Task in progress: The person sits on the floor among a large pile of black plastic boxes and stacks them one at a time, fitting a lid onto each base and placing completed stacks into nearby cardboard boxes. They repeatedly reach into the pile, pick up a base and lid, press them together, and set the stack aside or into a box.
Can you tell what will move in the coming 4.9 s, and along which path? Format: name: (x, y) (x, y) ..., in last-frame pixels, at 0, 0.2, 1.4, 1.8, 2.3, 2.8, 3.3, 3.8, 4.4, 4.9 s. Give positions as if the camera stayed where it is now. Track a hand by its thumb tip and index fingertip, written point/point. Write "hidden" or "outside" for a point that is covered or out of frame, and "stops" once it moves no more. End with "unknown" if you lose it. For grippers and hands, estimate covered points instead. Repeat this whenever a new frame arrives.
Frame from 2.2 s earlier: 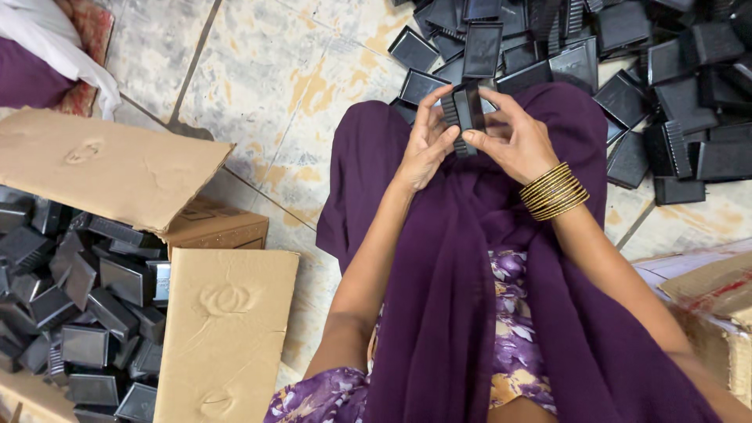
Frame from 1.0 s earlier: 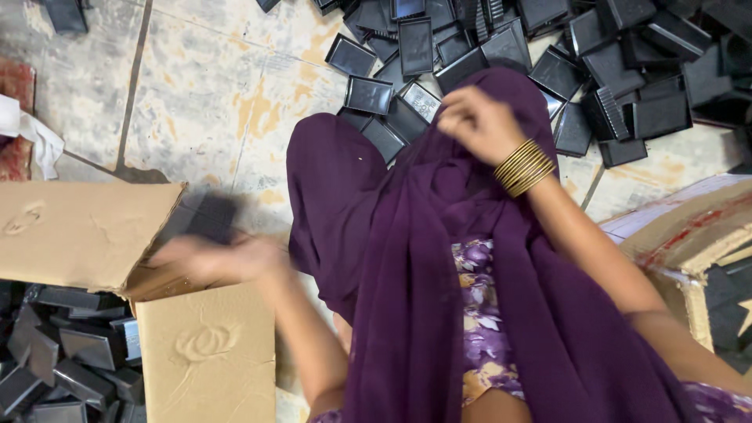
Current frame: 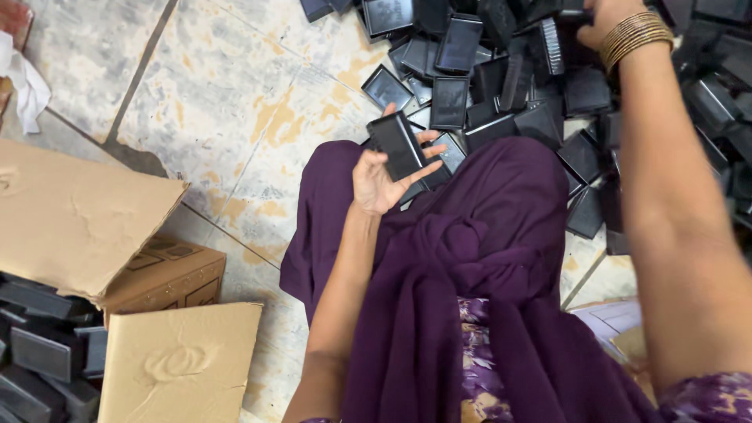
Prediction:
black plastic box base: (396, 145) (404, 142) (416, 144) (420, 170) (151, 279) hidden hidden hidden hidden hidden
black plastic box lid: hidden hidden (425, 140) (423, 161) (147, 264) hidden hidden hidden hidden hidden
black plastic box lid: hidden hidden hidden hidden hidden hidden (460, 119) (511, 196) (461, 159) (472, 169)
black plastic box base: hidden hidden hidden hidden hidden hidden hidden (444, 137) (442, 166) (448, 172)
left hand: (376, 147)/(399, 113) (371, 122)/(409, 102) (387, 126)/(407, 107) (383, 129)/(393, 146) (151, 313)/(174, 271) (298, 186)/(299, 167) (406, 140)/(406, 131) (442, 172)/(470, 137) (454, 175)/(451, 128) (459, 180)/(455, 131)

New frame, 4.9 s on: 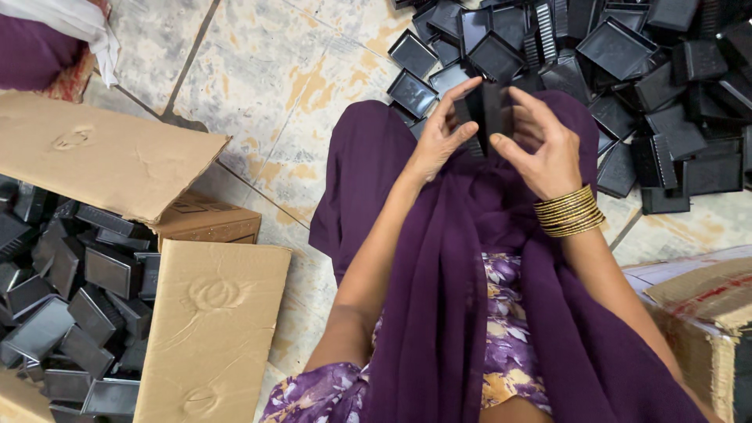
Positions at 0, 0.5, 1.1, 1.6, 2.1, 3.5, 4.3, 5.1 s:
black plastic box lid: (493, 115) (485, 122) (492, 120) (491, 124) (491, 129) (494, 135) (458, 140) hidden
black plastic box base: (470, 122) (465, 120) (467, 117) (467, 119) (470, 126) (476, 128) (454, 152) (435, 89)
left hand: (480, 127)/(478, 82) (479, 131)/(476, 86) (478, 139)/(474, 91) (478, 143)/(472, 95) (483, 152)/(477, 101) (486, 135)/(484, 99) (447, 131)/(430, 123) (450, 97)/(421, 65)
right hand: (491, 141)/(511, 91) (479, 152)/(494, 99) (488, 158)/(500, 101) (485, 159)/(500, 104) (487, 166)/(497, 99) (485, 165)/(499, 100) (472, 152)/(470, 141) (448, 132)/(451, 115)

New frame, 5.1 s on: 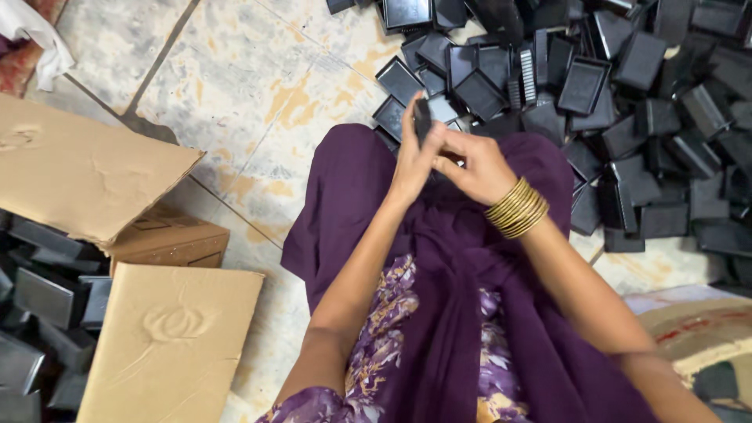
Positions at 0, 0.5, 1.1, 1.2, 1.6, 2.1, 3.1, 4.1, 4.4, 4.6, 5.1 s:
black plastic box base: (422, 120) (388, 125) (424, 117) (432, 127) (438, 130) (442, 138) (442, 139) (463, 142) (462, 144) (462, 149) (136, 196)
black plastic box lid: hidden hidden (474, 87) (450, 116) (462, 126) (454, 128) (451, 135) (464, 136) (464, 138) (464, 142) (132, 186)
left hand: (437, 130)/(409, 95) (367, 105)/(376, 95) (431, 108)/(427, 87) (448, 118)/(439, 92) (446, 115)/(450, 101) (425, 104)/(451, 96) (427, 109)/(449, 101) (456, 115)/(452, 128) (457, 118)/(450, 130) (464, 126)/(451, 138) (121, 237)/(128, 204)
right hand: (433, 164)/(436, 147) outside (495, 107)/(506, 96) (465, 141)/(477, 126) (454, 157)/(474, 128) (445, 151)/(470, 111) (437, 162)/(457, 102) (478, 139)/(477, 143) (471, 154)/(474, 137) (469, 160)/(476, 151) (489, 162)/(486, 153)

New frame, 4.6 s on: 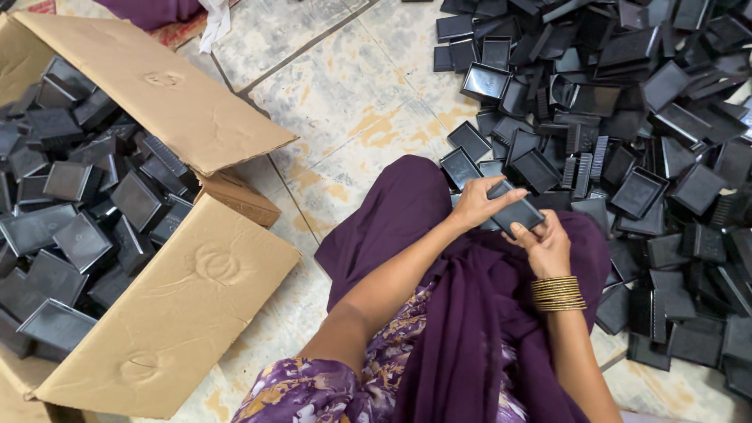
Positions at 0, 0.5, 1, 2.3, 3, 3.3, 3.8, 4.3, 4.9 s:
black plastic box base: (511, 211) (232, 152) hidden hidden hidden hidden hidden hidden hidden
black plastic box lid: (515, 207) (233, 143) hidden hidden hidden hidden hidden hidden hidden
black plastic box base: (536, 172) (536, 172) (534, 170) (466, 184) (504, 217) (507, 219) (508, 218) (511, 217) (504, 240)
black plastic box lid: hidden hidden hidden (567, 246) (519, 213) (521, 216) (508, 218) (507, 217) (498, 234)
left hand: (521, 192)/(504, 199) (209, 178)/(221, 157) (321, 152)/(337, 147) (457, 162)/(471, 161) (494, 194)/(513, 188) (494, 193)/(513, 187) (489, 192)/(508, 187) (482, 191)/(507, 187) (501, 212)/(490, 211)
right hand: (514, 224)/(523, 219) (532, 232)/(531, 224) (524, 196)/(540, 177) (578, 252)/(592, 242) (510, 238)/(540, 207) (509, 241)/(539, 209) (496, 244)/(526, 212) (493, 243)/(524, 216) (499, 251)/(515, 241)

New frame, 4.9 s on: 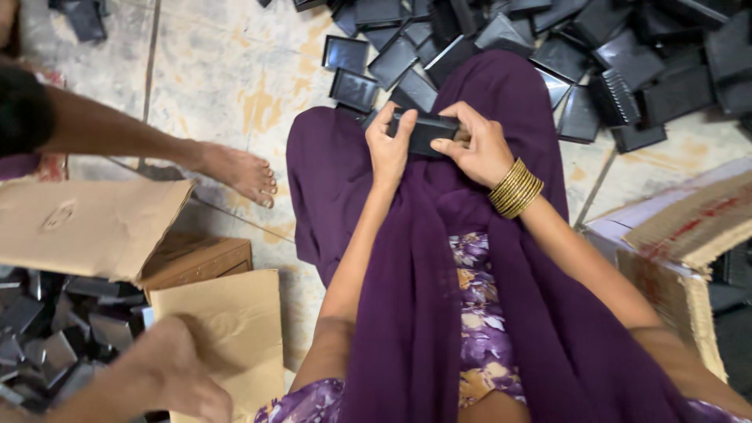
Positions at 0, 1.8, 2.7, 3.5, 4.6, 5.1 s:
black plastic box base: (423, 137) (403, 151) (412, 148) (413, 147) (200, 232) hidden
black plastic box lid: (425, 128) (412, 147) (422, 149) (421, 150) (205, 225) hidden
black plastic box base: hidden (404, 101) (416, 105) (415, 105) (153, 220) hidden
black plastic box lid: hidden hidden (431, 92) (426, 99) (152, 210) hidden
left hand: (414, 106)/(406, 110) (376, 93)/(398, 77) (405, 90)/(413, 64) (404, 94)/(412, 62) (145, 243)/(126, 227) unknown
right hand: (436, 144)/(444, 123) outside (434, 119)/(446, 77) (422, 134)/(436, 85) (487, 103)/(492, 88) (590, 80)/(639, 47)

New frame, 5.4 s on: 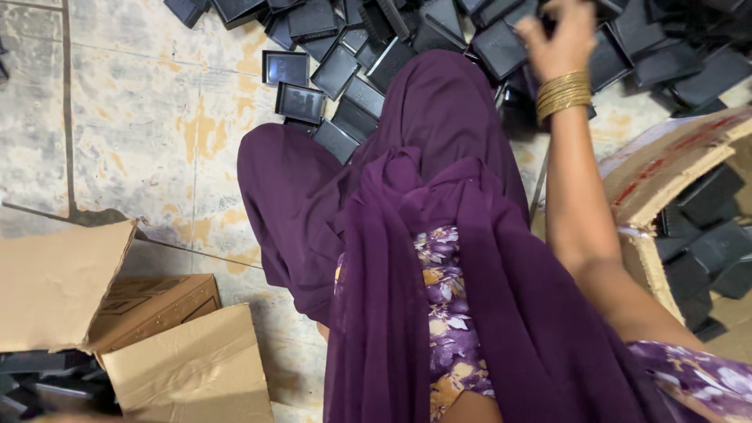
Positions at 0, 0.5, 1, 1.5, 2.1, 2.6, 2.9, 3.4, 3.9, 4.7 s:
black plastic box base: (300, 103) (300, 103) (323, 106) (351, 88) (352, 116) (355, 113) (373, 115) (367, 124) (358, 110) (360, 125)
black plastic box lid: hidden outside (467, 73) (376, 93) (358, 104) (361, 107) (374, 103) (372, 110) (370, 107) (366, 118)
right hand: (524, 29)/(560, 4) (532, 25)/(553, 4) (467, 99)/(483, 75) (387, 133)/(397, 100) (362, 131)/(363, 80) (372, 141)/(364, 89) (379, 131)/(378, 88) (386, 121)/(385, 95) (368, 142)/(371, 78) (369, 143)/(370, 89)

